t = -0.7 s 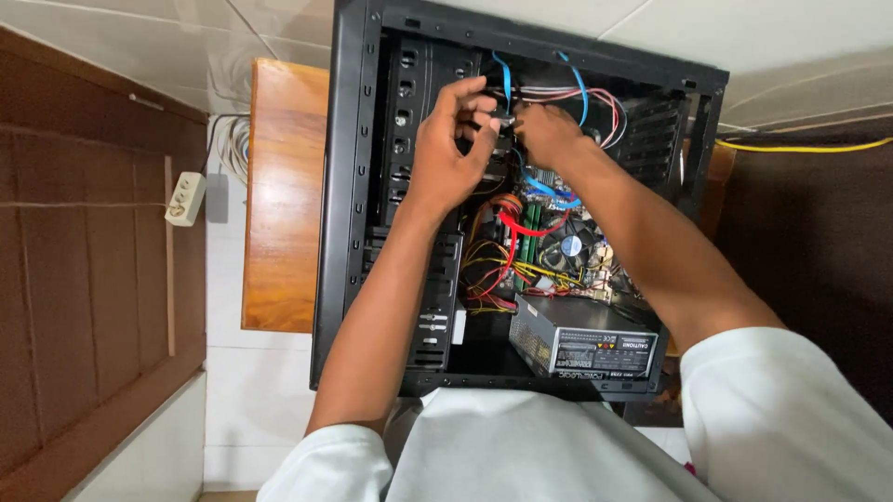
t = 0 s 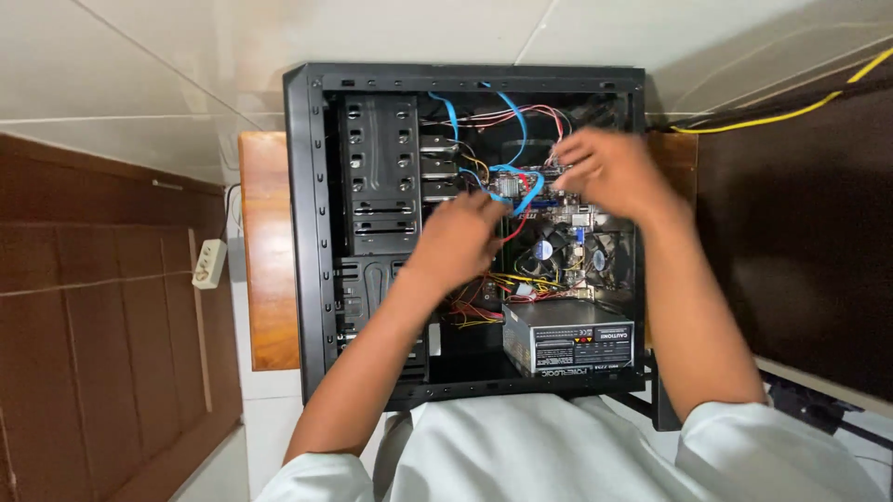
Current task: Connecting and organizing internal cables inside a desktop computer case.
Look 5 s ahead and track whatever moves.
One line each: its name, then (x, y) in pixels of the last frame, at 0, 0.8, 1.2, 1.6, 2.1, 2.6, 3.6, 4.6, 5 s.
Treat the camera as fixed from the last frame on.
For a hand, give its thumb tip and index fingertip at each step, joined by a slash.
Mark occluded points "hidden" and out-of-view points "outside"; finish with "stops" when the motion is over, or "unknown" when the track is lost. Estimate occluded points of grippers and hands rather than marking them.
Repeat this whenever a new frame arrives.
long blue SATA cable: (520, 123) (520, 123) (520, 123) (520, 123) (520, 123) (520, 123) (461, 140) (499, 123) (502, 114)
short blue SATA cable: (451, 112) (451, 112) (451, 112) (451, 112) (451, 112) (451, 112) (435, 124) hidden hidden
red SATA cable: (519, 223) (516, 191) (496, 208) (490, 208) (486, 197) (480, 207) (478, 233) stops
left hand: (496, 244)/(501, 219) (452, 242)/(457, 219) (453, 231)/(455, 228) (461, 221)/(448, 229) (464, 235)/(459, 239) (458, 240)/(453, 240) (454, 134)/(422, 108) (458, 118)/(469, 119) (448, 126)/(469, 107)
right hand: (569, 186)/(557, 154) (485, 227)/(468, 214) (502, 277)/(495, 272) (482, 273)/(479, 267) (458, 254)/(456, 231) (524, 176)/(513, 172) (502, 176)/(493, 179) (470, 155)/(490, 104) (475, 141)/(511, 102)

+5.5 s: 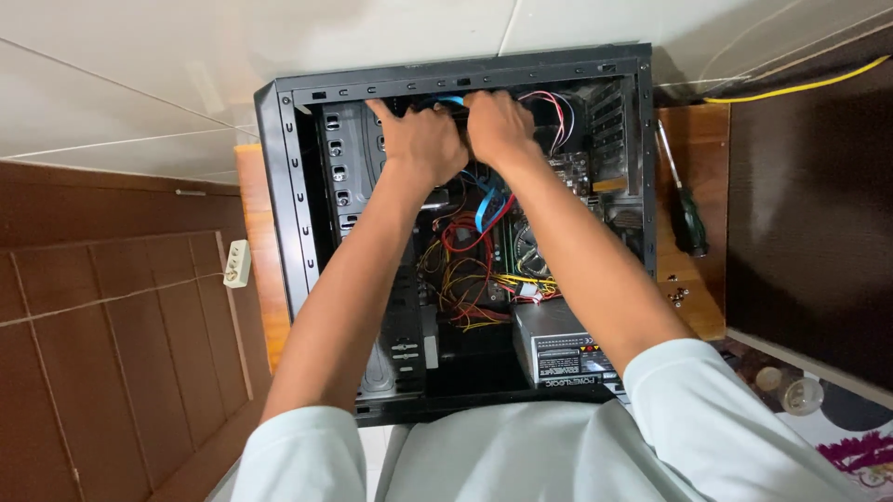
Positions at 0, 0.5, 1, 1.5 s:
long blue SATA cable: (455, 100) (473, 116) (493, 132) (493, 132)
red SATA cable: (467, 241) (467, 241) (471, 240) (437, 228)
left hand: (452, 133)/(439, 144) (443, 128)/(444, 150) (444, 261)/(462, 253) (457, 328)/(472, 286)
right hand: (486, 112)/(467, 100) (485, 120)/(479, 102) (507, 219)/(487, 171) (446, 233)/(454, 232)

